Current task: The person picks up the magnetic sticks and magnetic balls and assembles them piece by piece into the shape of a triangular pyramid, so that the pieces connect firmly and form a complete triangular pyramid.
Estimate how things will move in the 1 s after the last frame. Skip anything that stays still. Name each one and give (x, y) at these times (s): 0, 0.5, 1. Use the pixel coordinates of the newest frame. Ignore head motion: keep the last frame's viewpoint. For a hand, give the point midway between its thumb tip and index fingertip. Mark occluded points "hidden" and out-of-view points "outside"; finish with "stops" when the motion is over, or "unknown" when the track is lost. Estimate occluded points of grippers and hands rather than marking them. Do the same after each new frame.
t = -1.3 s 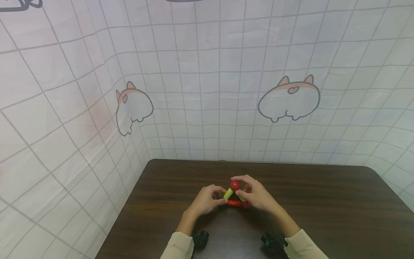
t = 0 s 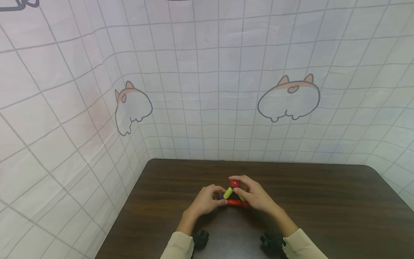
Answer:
right hand: (230, 182) (238, 187) (242, 192)

